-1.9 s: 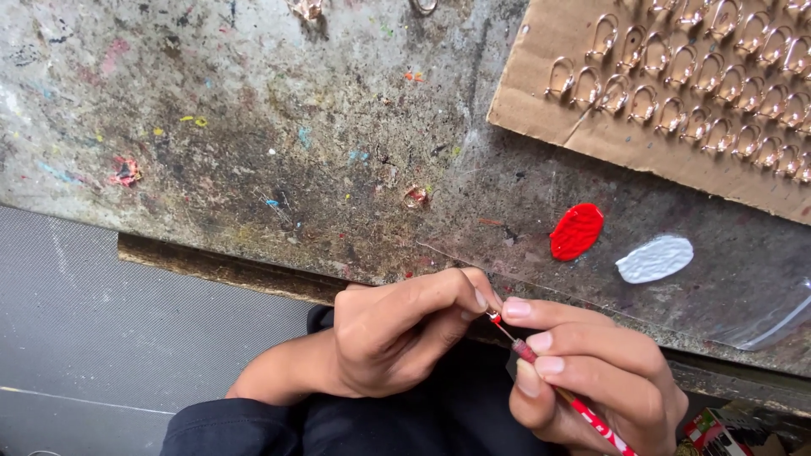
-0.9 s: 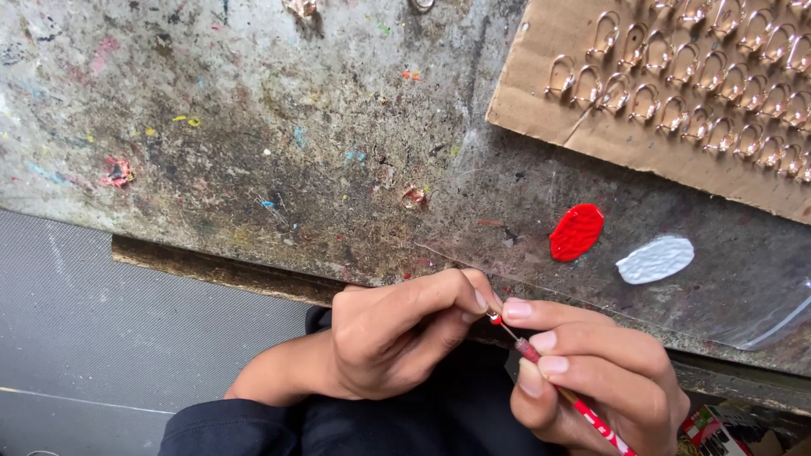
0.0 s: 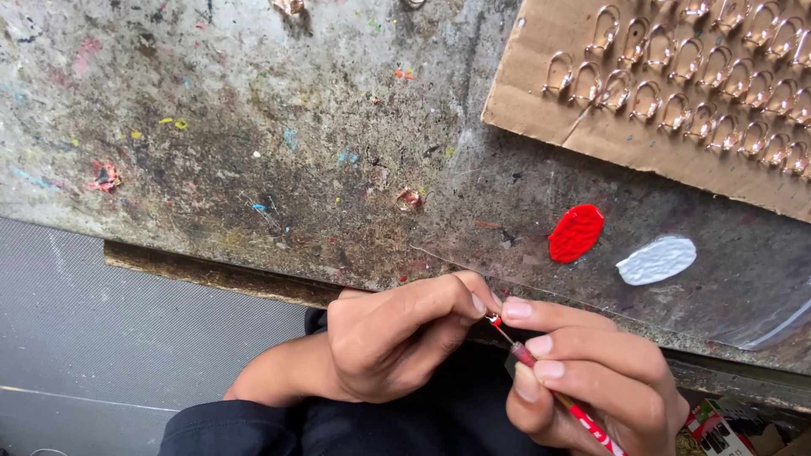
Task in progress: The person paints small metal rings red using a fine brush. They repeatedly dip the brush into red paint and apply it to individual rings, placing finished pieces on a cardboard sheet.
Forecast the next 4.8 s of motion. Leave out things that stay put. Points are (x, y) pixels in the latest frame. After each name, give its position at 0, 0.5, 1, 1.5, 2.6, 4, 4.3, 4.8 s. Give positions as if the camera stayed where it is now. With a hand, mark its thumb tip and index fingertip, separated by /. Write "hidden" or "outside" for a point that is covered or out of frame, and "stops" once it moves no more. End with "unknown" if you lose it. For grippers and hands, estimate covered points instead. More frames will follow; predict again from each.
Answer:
red and white fine brush: (568, 403) (564, 404) (566, 408) (567, 406) (569, 408) outside outside outside
small metal ring with red paint: (493, 318) (490, 319) (489, 321) (488, 323) (485, 325) (509, 410) (507, 398) (522, 438)
left hand: (462, 321)/(472, 304) (461, 322)/(472, 305) (460, 320)/(469, 308) (459, 317)/(467, 308) (459, 322)/(468, 311) (507, 422)/(504, 424) (505, 406)/(503, 411) outside
right hand: (525, 372)/(553, 367) (523, 375)/(553, 374) (523, 375)/(556, 374) (523, 375)/(557, 372) (521, 376)/(555, 373) outside/(654, 450) (628, 439)/(641, 436) (645, 444)/(658, 450)

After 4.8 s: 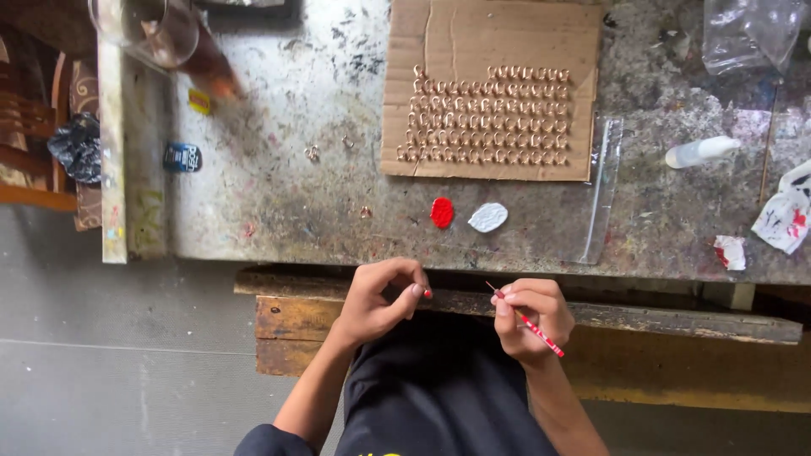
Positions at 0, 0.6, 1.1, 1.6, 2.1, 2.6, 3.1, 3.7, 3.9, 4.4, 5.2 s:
red and white fine brush: (527, 322) (565, 316) (563, 309) (563, 307) (563, 307) (566, 308) (561, 311) (515, 282) (487, 246) (465, 230) (459, 231)
small metal ring with red paint: (427, 291) (456, 161) (479, 60) (480, 65) stops
small metal ring: (365, 212) (365, 212) (365, 212) (365, 212) (365, 212) (365, 212) (365, 212) (403, 268) (405, 269) (410, 271) (416, 275)
left hand: (422, 283)/(422, 292) (433, 65)/(438, 67) (477, 48)/(480, 49) (474, 50)/(481, 53) (470, 49)/(481, 54) (472, 52)/(486, 52) (375, 186)/(370, 167) (386, 250)/(395, 269) (430, 287)/(426, 289) (418, 274)/(422, 276) (400, 263)/(398, 258)
right hand: (504, 297)/(512, 299) (544, 294)/(554, 294) (543, 287)/(554, 289) (542, 286)/(553, 288) (543, 284)/(553, 287) (549, 282)/(554, 287) (546, 287)/(558, 289) (495, 268)/(499, 266) (470, 228)/(480, 234) (449, 217)/(458, 228) (447, 220)/(454, 228)

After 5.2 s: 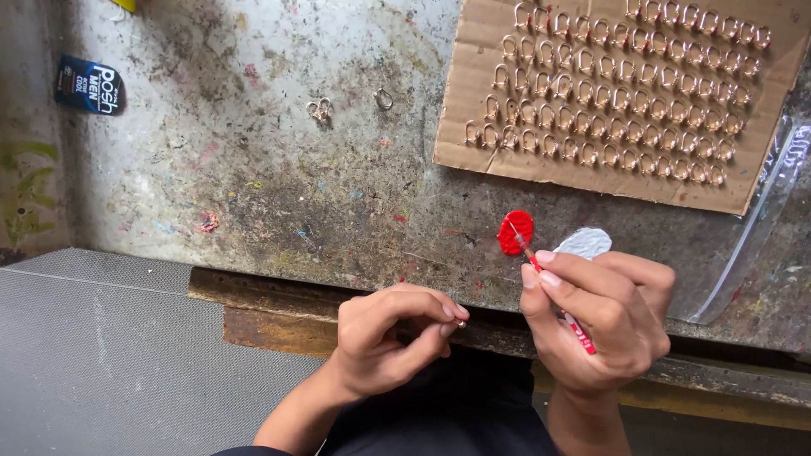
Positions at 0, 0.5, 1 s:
red and white fine brush: (551, 288) (570, 298) (526, 365)
left hand: (449, 321)/(447, 313) (449, 314)/(444, 307) (439, 306)/(441, 298)
right hand: (530, 261)/(546, 283) (550, 272)/(574, 292) (486, 357)/(500, 360)

